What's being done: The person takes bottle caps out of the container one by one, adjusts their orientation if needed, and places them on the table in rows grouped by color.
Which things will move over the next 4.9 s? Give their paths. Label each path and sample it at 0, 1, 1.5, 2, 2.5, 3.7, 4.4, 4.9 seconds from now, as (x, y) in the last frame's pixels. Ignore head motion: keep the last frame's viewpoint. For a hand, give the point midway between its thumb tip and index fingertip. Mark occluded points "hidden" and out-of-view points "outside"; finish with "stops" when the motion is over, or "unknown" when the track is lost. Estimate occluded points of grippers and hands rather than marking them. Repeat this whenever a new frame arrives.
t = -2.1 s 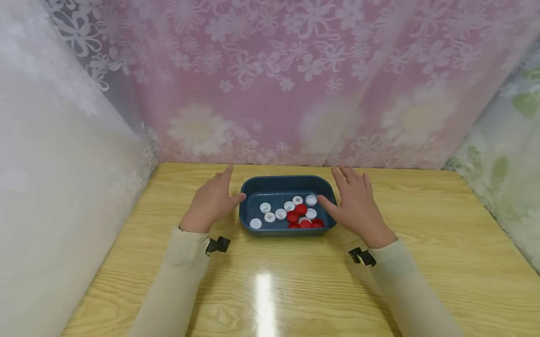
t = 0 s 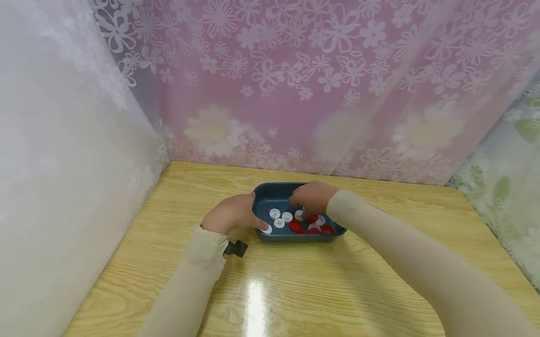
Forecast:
white bottle cap with QR code: (300, 214) (300, 189) (303, 213) (278, 251) (269, 273) (266, 265) stops
right hand: (303, 215) (303, 192) (303, 212) (282, 252) (278, 273) (277, 268) (275, 265) (292, 242)

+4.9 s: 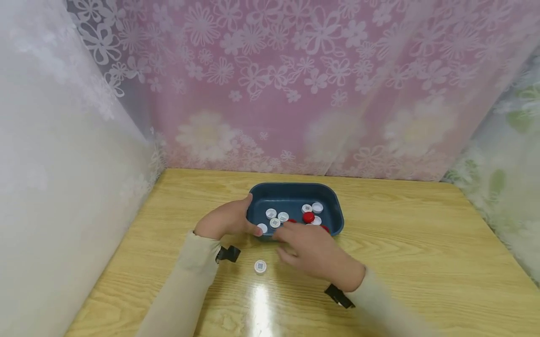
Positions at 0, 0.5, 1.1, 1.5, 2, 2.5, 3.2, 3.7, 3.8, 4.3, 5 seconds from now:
white bottle cap with pink mark: (317, 207) (317, 207) (310, 203) (306, 200) (300, 197) (294, 217) (290, 243) (278, 266) stops
right hand: (283, 244) (321, 200) (321, 203) (317, 208) (305, 201) (293, 219) (292, 246) (283, 268) stops

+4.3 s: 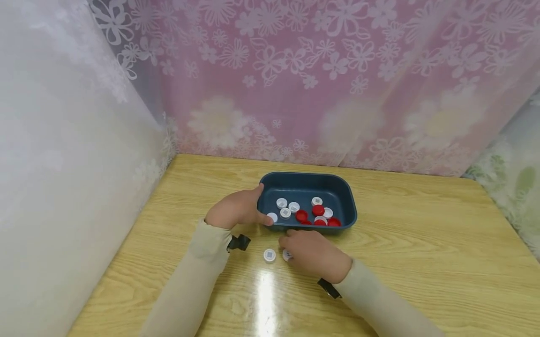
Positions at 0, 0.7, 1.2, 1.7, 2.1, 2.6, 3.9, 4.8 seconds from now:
white bottle cap with QR code: (316, 201) (316, 201) (316, 201) (316, 201) (316, 201) (309, 196) (306, 259) (303, 261)
right hand: (291, 256) (291, 259) (297, 244) (319, 189) (318, 199) (317, 198) (313, 260) (307, 263)

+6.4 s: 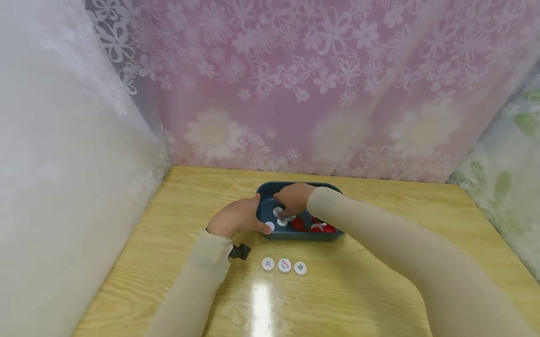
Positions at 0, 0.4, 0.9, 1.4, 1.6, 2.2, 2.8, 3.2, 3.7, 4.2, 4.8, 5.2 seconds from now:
white bottle cap with QR code: (277, 212) (276, 210) (278, 209) (291, 192) (313, 221) (321, 265) (314, 265) stops
right hand: (284, 211) (277, 207) (280, 207) (292, 200) (314, 222) (324, 268) (318, 267) (312, 248) (311, 183) (310, 188) (306, 196) (302, 196)

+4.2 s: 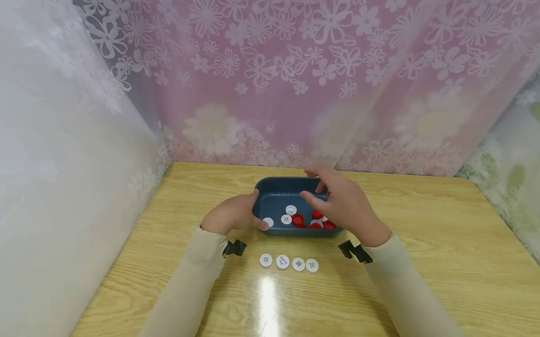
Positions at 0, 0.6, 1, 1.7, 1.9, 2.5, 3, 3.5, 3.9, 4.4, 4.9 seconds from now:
white bottle cap with QR code: (291, 210) (291, 210) (291, 210) (291, 210) (291, 210) (291, 210) (291, 210) (291, 211) (297, 218) (308, 228) (332, 266)
right hand: (308, 185) (303, 193) (300, 193) (302, 196) (302, 198) (300, 201) (299, 194) (295, 209) (291, 205) (305, 234) (334, 267)

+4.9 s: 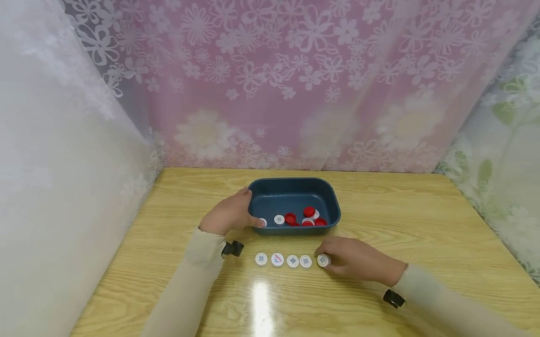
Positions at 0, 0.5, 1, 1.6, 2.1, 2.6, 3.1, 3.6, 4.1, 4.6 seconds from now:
white bottle cap with green print: (316, 214) (316, 214) (316, 214) (316, 214) (313, 209) (311, 204) (302, 188) (282, 209) (277, 226) (264, 271)
right hand: (325, 262) (321, 264) (319, 258) (318, 218) (325, 215) (315, 208) (303, 191) (284, 211) (278, 229) (265, 272)

